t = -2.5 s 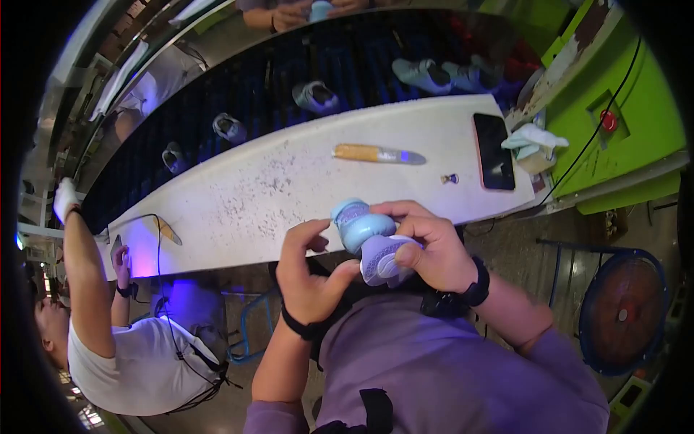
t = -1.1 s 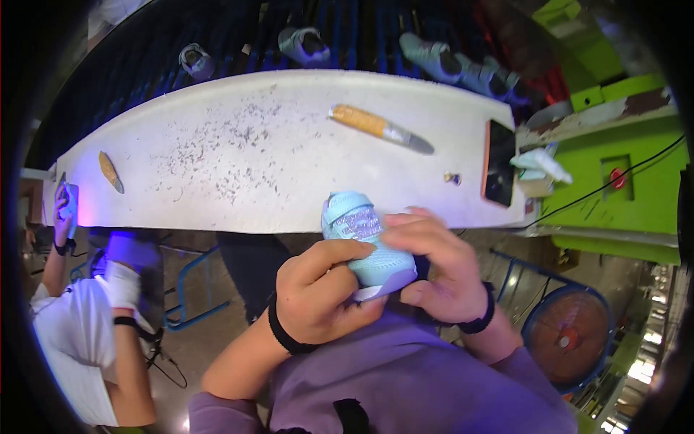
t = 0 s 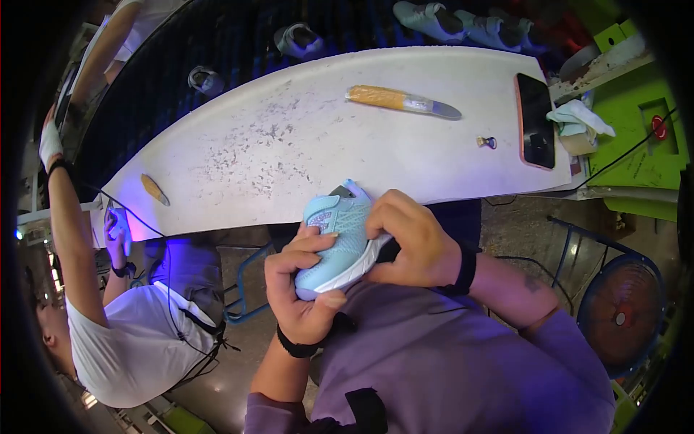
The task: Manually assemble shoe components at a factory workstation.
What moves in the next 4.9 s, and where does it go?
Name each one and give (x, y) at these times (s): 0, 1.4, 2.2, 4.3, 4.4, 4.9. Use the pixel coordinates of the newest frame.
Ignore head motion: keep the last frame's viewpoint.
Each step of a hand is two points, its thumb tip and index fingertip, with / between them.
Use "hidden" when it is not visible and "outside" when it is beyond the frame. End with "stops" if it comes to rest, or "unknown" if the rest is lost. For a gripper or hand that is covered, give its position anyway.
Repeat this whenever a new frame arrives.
light blue shoe upper: (334, 239) (350, 180) (311, 196) hidden hidden hidden
white and purple shoe sole: (352, 271) (406, 185) (354, 156) hidden hidden hidden
left hand: (348, 298)/(309, 256) (365, 235)/(294, 147) (336, 220)/(304, 182) (320, 188)/(293, 161) (315, 192)/(289, 166) (313, 198)/(288, 174)
right hand: (366, 269)/(373, 237) (430, 97)/(375, 122) (356, 170)/(334, 116) unknown

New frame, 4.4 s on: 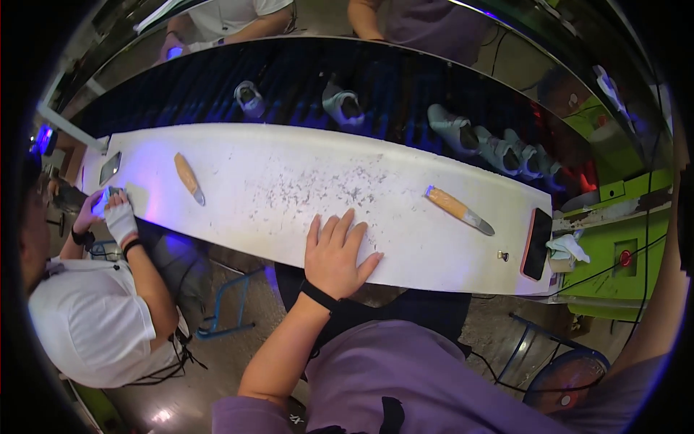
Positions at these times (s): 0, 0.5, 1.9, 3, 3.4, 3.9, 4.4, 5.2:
light blue shoe upper: (497, 150) (497, 150) (361, 231) (384, 261) (387, 290) (389, 306) (416, 291) (451, 261)
white and purple shoe sole: hidden hidden (620, 81) (458, 321) (442, 342) (442, 349) (461, 331) (476, 290)
left hand: (377, 255)/(364, 225) (373, 260)/(360, 232) (354, 282)/(382, 269) (445, 337)/(428, 319) (426, 347)/(420, 335) (428, 355)/(419, 348) (455, 334)/(443, 331) (454, 300)/(449, 283)

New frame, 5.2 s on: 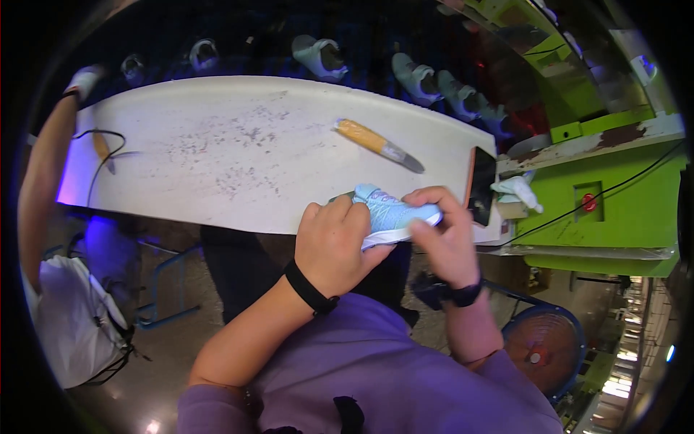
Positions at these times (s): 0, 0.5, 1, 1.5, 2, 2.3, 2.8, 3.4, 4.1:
light blue shoe upper: (385, 213) (301, 261) (314, 256) (317, 259) (295, 264) (276, 249) (362, 184) (299, 215) (341, 215)
white and purple shoe sole: (399, 232) (316, 290) (319, 297) (328, 304) (306, 296) (290, 280) (400, 188) (344, 187) (369, 233)
left hand: (377, 249)/(363, 226) (324, 315)/(287, 278) (336, 329)/(290, 279) (347, 336)/(302, 278) (306, 316)/(273, 290) (279, 281)/(239, 266) (352, 225)/(332, 152) (306, 244)/(289, 206) (343, 279)/(327, 184)
right hand: (415, 227)/(415, 200) (326, 287)/(338, 252) (324, 289)/(346, 276) (328, 310)/(345, 299) (316, 284)/(334, 263) (295, 279)/(307, 262) (442, 130)/(369, 134) (349, 200)/(341, 157) (369, 276)/(388, 179)

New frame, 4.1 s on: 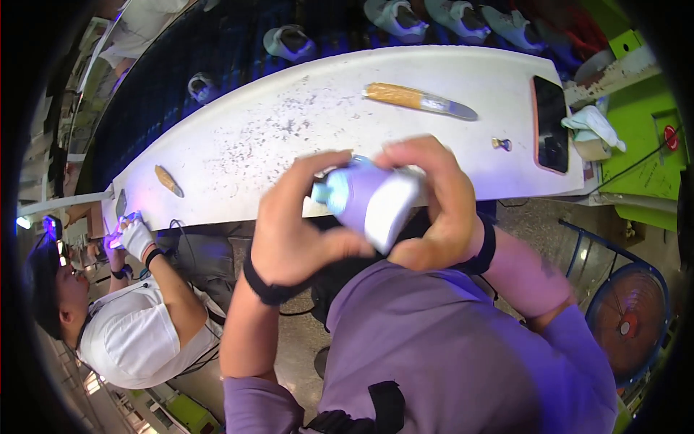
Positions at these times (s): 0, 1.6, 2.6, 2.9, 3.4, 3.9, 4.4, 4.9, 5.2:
light blue shoe upper: (455, 15) (455, 15) (455, 15) (455, 15) (455, 15) (406, 27) (328, 88) (321, 173) (295, 155)
left hand: (379, 259)/(344, 164) (328, 178)/(300, 150) (306, 181)/(285, 162) (312, 178)/(294, 158) (318, 192)/(303, 169) (315, 200)/(301, 184) (291, 196)/(260, 161) (373, 230)/(350, 196) (309, 192)/(269, 160)

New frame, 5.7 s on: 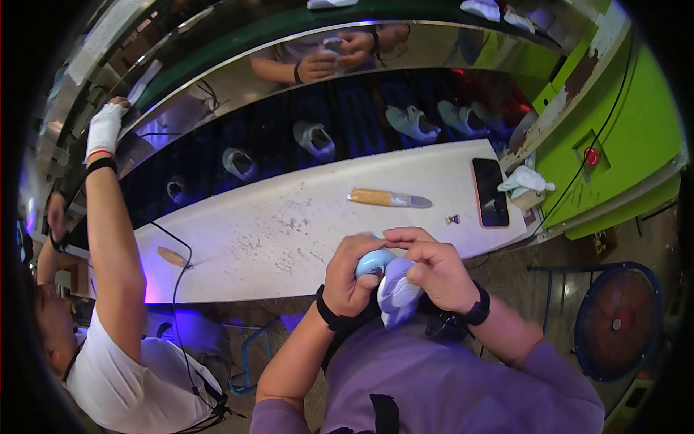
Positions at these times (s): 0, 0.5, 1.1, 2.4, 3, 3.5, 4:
light blue shoe upper: (374, 264) (379, 263) (380, 280) (397, 253) (357, 286) (347, 285) (359, 258)
white and purple shoe sole: (398, 291) (397, 294) (395, 310) (417, 272) (369, 312) (358, 300) (386, 280)
left hand: (388, 277)/(380, 242) (393, 311)/(371, 301) (393, 327)/(371, 318) (409, 285)/(387, 278) (371, 348)/(336, 310) (350, 322)/(318, 308) (357, 296)/(316, 246)
right hand: (404, 274)/(399, 270) (391, 308)/(407, 289) (393, 328)/(416, 302) (426, 274)/(425, 247) (365, 324)/(380, 308) (357, 313)/(373, 293) (397, 227)/(382, 223)

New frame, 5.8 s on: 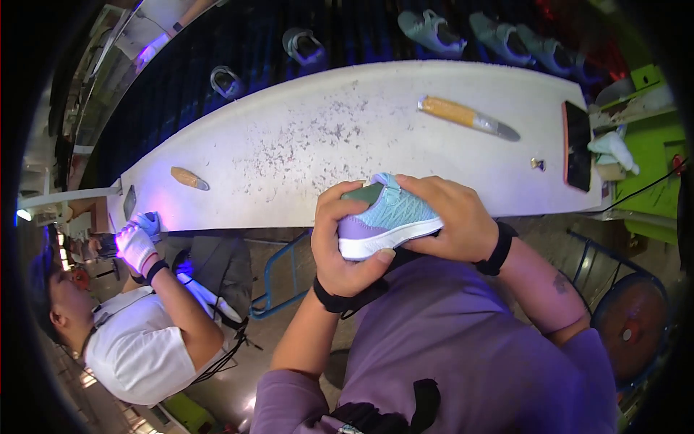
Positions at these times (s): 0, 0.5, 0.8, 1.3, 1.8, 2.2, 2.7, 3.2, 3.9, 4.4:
light blue shoe upper: (499, 38) (499, 38) (499, 38) (489, 34) (383, 153) (390, 202) (398, 179) (442, 200) (442, 233) (455, 226)
white and purple shoe sole: hidden hidden hidden hidden hidden hidden (524, 192) (485, 253) (465, 281) (476, 272)
left hand: (393, 258)/(357, 194) (387, 201)/(361, 167) (390, 201)/(365, 167) (383, 206)/(359, 178) (393, 241)/(339, 168) (420, 246)/(407, 205) (430, 205)/(412, 161) (436, 263)/(410, 226) (443, 295)/(422, 281) (464, 280)/(438, 278)

